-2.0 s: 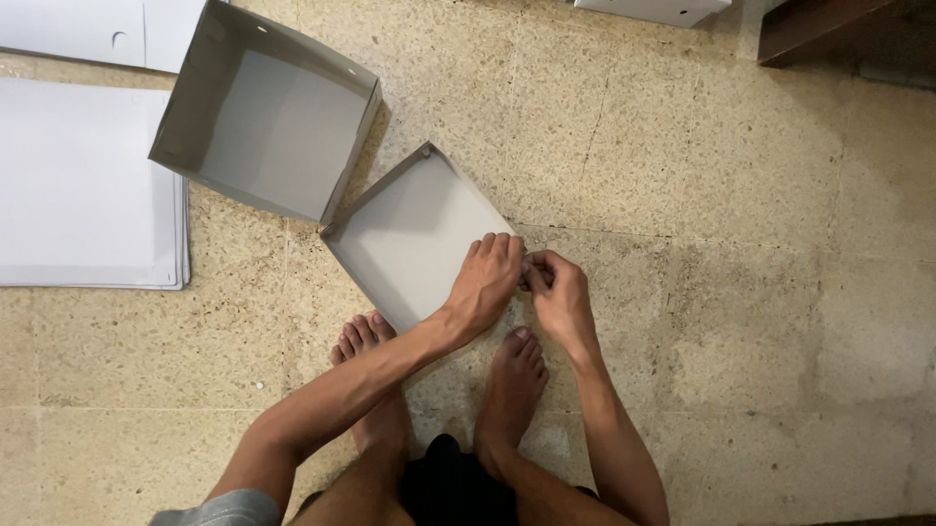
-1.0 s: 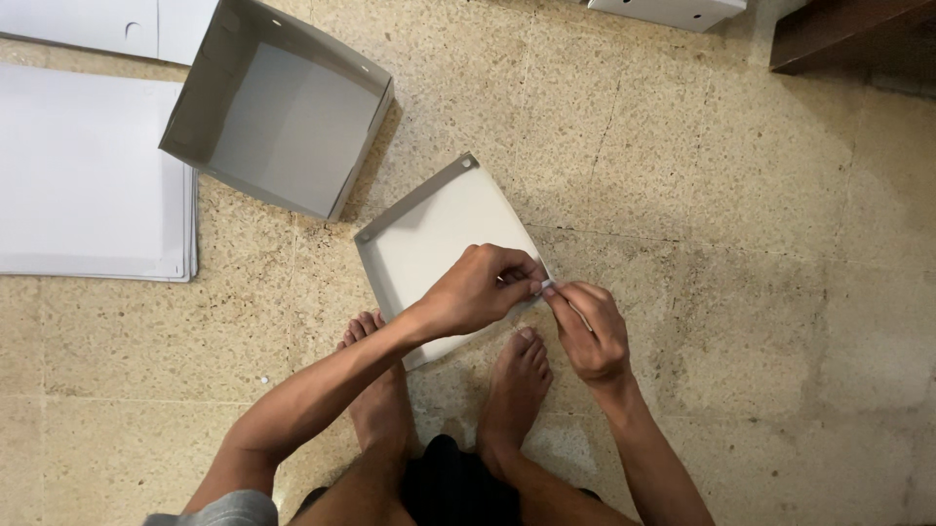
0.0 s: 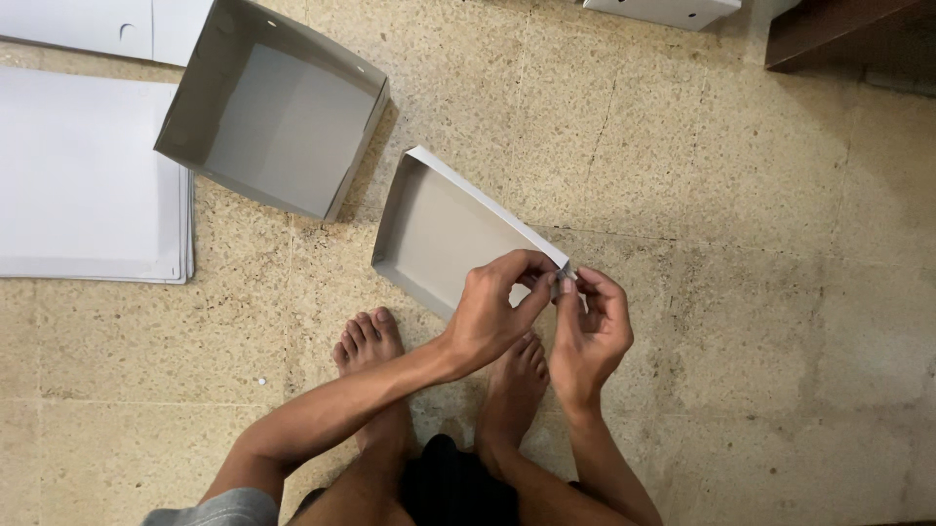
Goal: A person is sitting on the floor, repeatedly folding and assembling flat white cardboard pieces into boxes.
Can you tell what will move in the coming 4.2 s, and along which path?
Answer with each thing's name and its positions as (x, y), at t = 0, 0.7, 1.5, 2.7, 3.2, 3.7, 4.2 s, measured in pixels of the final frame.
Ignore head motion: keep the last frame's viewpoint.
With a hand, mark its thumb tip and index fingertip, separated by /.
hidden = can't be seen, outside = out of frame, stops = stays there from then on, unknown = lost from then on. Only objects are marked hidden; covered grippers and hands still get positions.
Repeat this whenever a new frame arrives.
white cardboard box lid: (465, 241) (451, 238) (442, 241) (437, 234) (437, 234) (441, 235) (452, 241)
left hand: (551, 278)/(555, 272) (544, 268)/(548, 265) (537, 265)/(542, 263) (541, 247)/(539, 236) (528, 247)/(529, 246) (528, 243)/(531, 241) (531, 239)/(540, 237)
right hand: (570, 284)/(580, 269) (561, 269)/(578, 252) (553, 259)/(565, 250) (540, 245)/(555, 231) (535, 250)/(552, 235) (542, 251)/(550, 229) (528, 266)/(537, 242)

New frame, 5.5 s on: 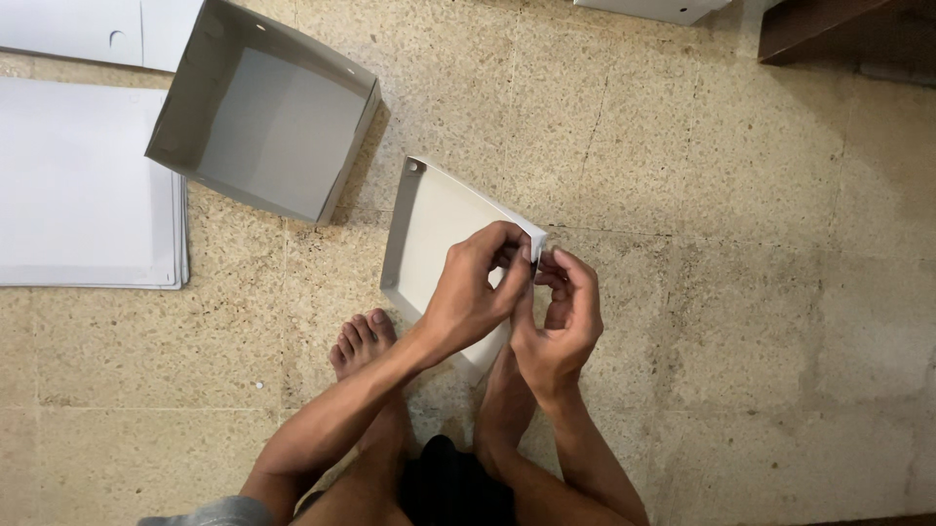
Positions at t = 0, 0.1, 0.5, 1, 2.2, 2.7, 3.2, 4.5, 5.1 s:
white cardboard box lid: (446, 245) (450, 245) (510, 270) (555, 234) (568, 220) (423, 234) (264, 104) (359, 139) (372, 126)
cardboard box base with grey interior: (263, 114) (263, 114) (263, 114) (263, 114) (263, 114) (263, 114) hidden (357, 142) hidden
left hand: (528, 252)/(534, 250) (531, 254)/(535, 254) (535, 267)/(544, 272) (559, 290)/(559, 276) (523, 254)/(527, 258) (309, 153)/(343, 183) outside/(214, 18) (284, 54)/(287, 50) (307, 24)/(322, 28)
right hand: (527, 279)/(557, 250) (528, 282)/(556, 255) (524, 315)/(564, 288) (548, 293)/(570, 296) (532, 294)/(558, 281) (500, 212)/(497, 210) (344, 125)/(379, 123) (423, 146)/(438, 130) (435, 146)/(459, 133)

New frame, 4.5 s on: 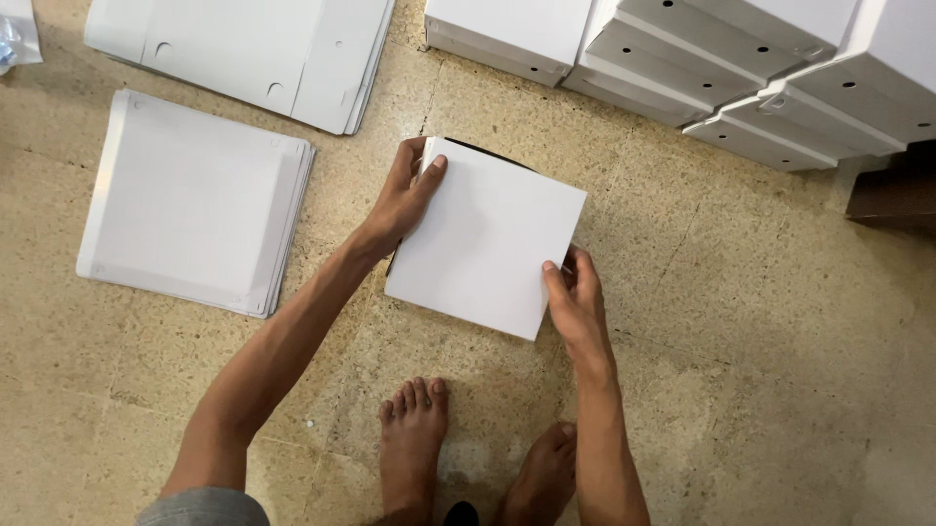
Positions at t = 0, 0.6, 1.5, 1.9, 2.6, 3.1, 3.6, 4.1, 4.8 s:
white cardboard box lid: (486, 241) (500, 230) (520, 252) (521, 258) (536, 236) (538, 227) (535, 225) (539, 221) (504, 165)
cardboard box base with grey interior: (486, 245) hidden hidden hidden hidden hidden (530, 252) (530, 254) (495, 197)
left hand: (446, 161)/(441, 148) (474, 143)/(476, 135) (450, 268)/(431, 270) (471, 279)/(430, 256) (513, 309)/(476, 297) (494, 304)/(466, 297) (505, 290)/(451, 265) (498, 276)/(450, 260) (434, 207)/(403, 195)
right hand: (546, 264)/(556, 245) (553, 263)/(570, 247) (603, 210)/(602, 201) (606, 217)/(598, 223) (614, 261)/(613, 274) (607, 280)/(610, 286) (592, 293)/(586, 311) (589, 299)/(589, 289) (572, 268)/(555, 252)

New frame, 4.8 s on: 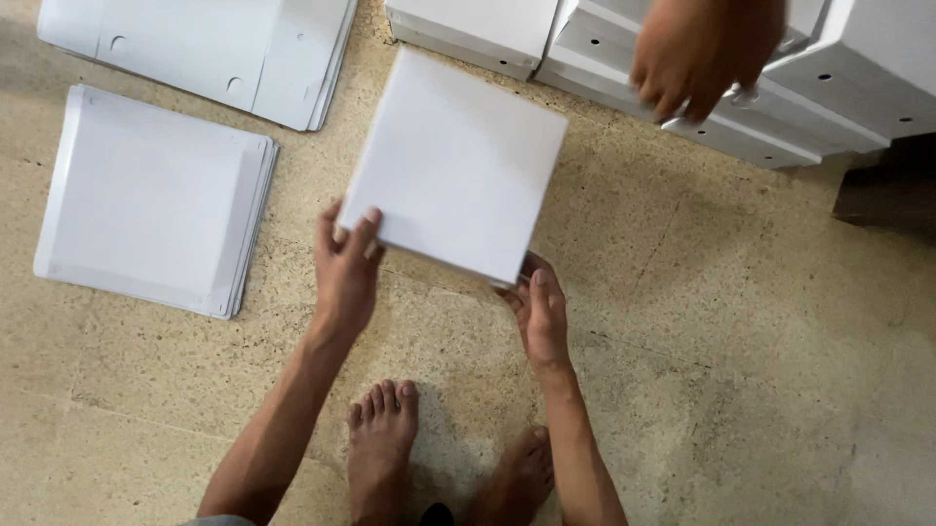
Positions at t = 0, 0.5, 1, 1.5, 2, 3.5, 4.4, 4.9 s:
white cardboard box lid: (453, 164) outside outside outside (659, 24) outside outside (775, 19)
cardboard box base with grey interior: (450, 197) (435, 15) (452, 14) (484, 28) (627, 78) (601, 70) (642, 94) (727, 124)
assembled white box with lid: (468, 29) (468, 29) (468, 29) (477, 49) (613, 95) (577, 97) (620, 110) (704, 140)
flat die-cut cardboard sheet with holes: (197, 47) (197, 47) (197, 47) (197, 47) (197, 47) outside outside outside
left hand: (380, 208)/(355, 195) outside outside (434, 3)/outside outside (284, 113)/(283, 82) (254, 63)/(259, 29) (259, 63)/(276, 27)
right hand: (534, 271)/(521, 253) (497, 273)/(504, 258) (499, 269)/(505, 255) (498, 273)/(503, 259) (501, 269)/(506, 255) (496, 282)/(498, 269) outside (689, 32)/outside

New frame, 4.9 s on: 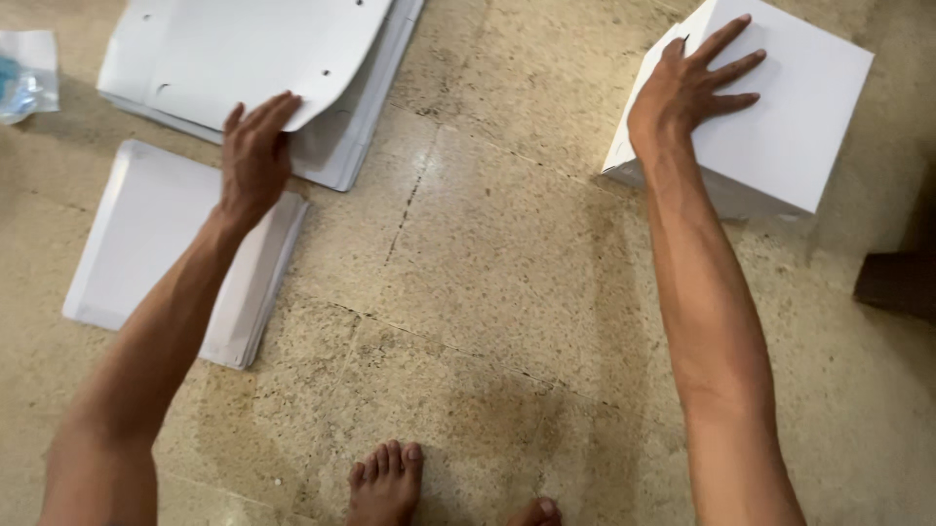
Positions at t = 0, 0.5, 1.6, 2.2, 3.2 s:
white cardboard box lid: (775, 102) (863, 130) outside stops
cardboard box base with grey interior: (731, 187) (798, 200) (847, 263) stops
assembled white box with lid: (709, 202) (707, 171) (823, 293) stops
flat die-cut cardboard sheet with holes: (241, 47) (239, 49) outside outside outside
left hand: (282, 131)/(301, 100) (258, 126)/(284, 94) outside (360, 355)/(423, 236) (454, 352)/(438, 301)
right hand: (693, 104)/(677, 56) (719, 138)/(756, 94) (672, 125)/(746, 67) (656, 303)/(691, 238) (599, 391)/(587, 384)

